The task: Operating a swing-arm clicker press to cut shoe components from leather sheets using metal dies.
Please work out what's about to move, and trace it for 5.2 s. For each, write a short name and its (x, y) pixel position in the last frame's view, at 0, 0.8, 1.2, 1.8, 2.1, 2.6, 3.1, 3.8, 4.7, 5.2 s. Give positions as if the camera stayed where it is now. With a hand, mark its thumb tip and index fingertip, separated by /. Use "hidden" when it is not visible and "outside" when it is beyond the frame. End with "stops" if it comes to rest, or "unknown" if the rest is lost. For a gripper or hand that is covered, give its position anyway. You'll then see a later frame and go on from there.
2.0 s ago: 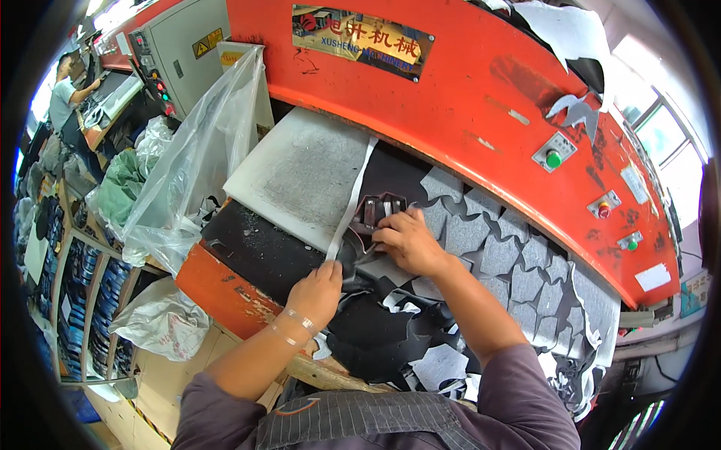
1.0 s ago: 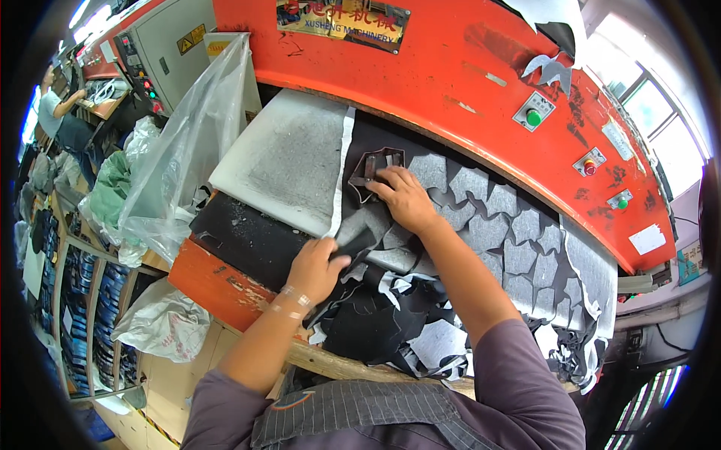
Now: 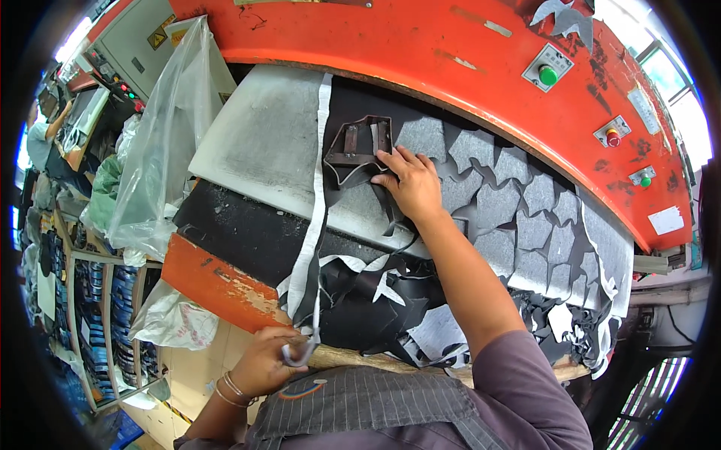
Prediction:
metal cutting die: (358, 150) (354, 149) (356, 164) hidden hidden hidden (352, 169) (527, 338) hidden hidden
black leather sheet with cut-out holes: (479, 197) (478, 186) (469, 227) (469, 227) (469, 227) (469, 227) (481, 192) (470, 189) (468, 188) (478, 188)
white cutting board: (411, 186) (412, 181) (443, 173) stops
grey-backed cut leather piece: (297, 351) (354, 318) stops
left hand: (299, 363)/(294, 344) (339, 196)/(315, 159) (345, 202)/(306, 166) (534, 290)/(516, 281) (363, 369)/(350, 364) (355, 362)/(343, 356) (312, 162)/(328, 137) (326, 159)/(330, 158) (343, 179)/(346, 160) (346, 256)/(345, 226)
right hand: (375, 180)/(382, 153) (380, 182)/(392, 147) (465, 218)/(496, 174) (645, 272)/(642, 268) (461, 381)/(477, 353) (402, 386)/(409, 368) (361, 197)/(357, 178) (518, 351)/(524, 345) (399, 217)/(401, 215) (513, 340)/(514, 329)

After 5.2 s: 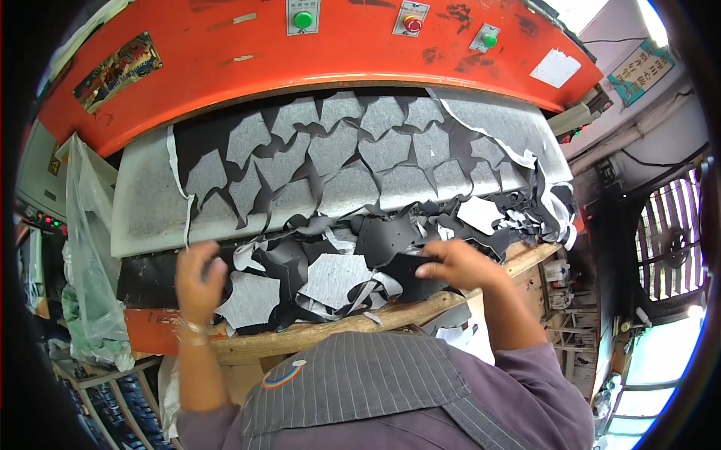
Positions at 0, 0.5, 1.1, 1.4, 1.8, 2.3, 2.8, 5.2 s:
grey-backed cut leather piece: (250, 299) (238, 282) (265, 282) (252, 265) (218, 285) (239, 296) (203, 299) (142, 347)
grey-backed cut leather piece: (335, 278) (335, 278) (335, 278) (335, 278) (335, 278) (335, 278) (335, 278) (157, 323)
black cut leather pieces: (411, 276) (378, 254) (487, 213) (476, 212) (509, 209) (482, 196) (484, 225) (395, 230)
left hand: (220, 266)/(210, 243) (245, 311)/(229, 287) (300, 310)/(249, 282) (281, 299)/(249, 264) (217, 301)/(210, 288) (241, 319)/(235, 298) (205, 319)/(197, 311) (147, 340)/(142, 318)
right hand: (419, 271)/(420, 259) (388, 250)/(389, 229) (487, 221)/(496, 215) (482, 228)/(492, 219) (509, 226)/(516, 221) (493, 204)/(502, 202) (496, 239)/(498, 233) (407, 249)/(410, 225)

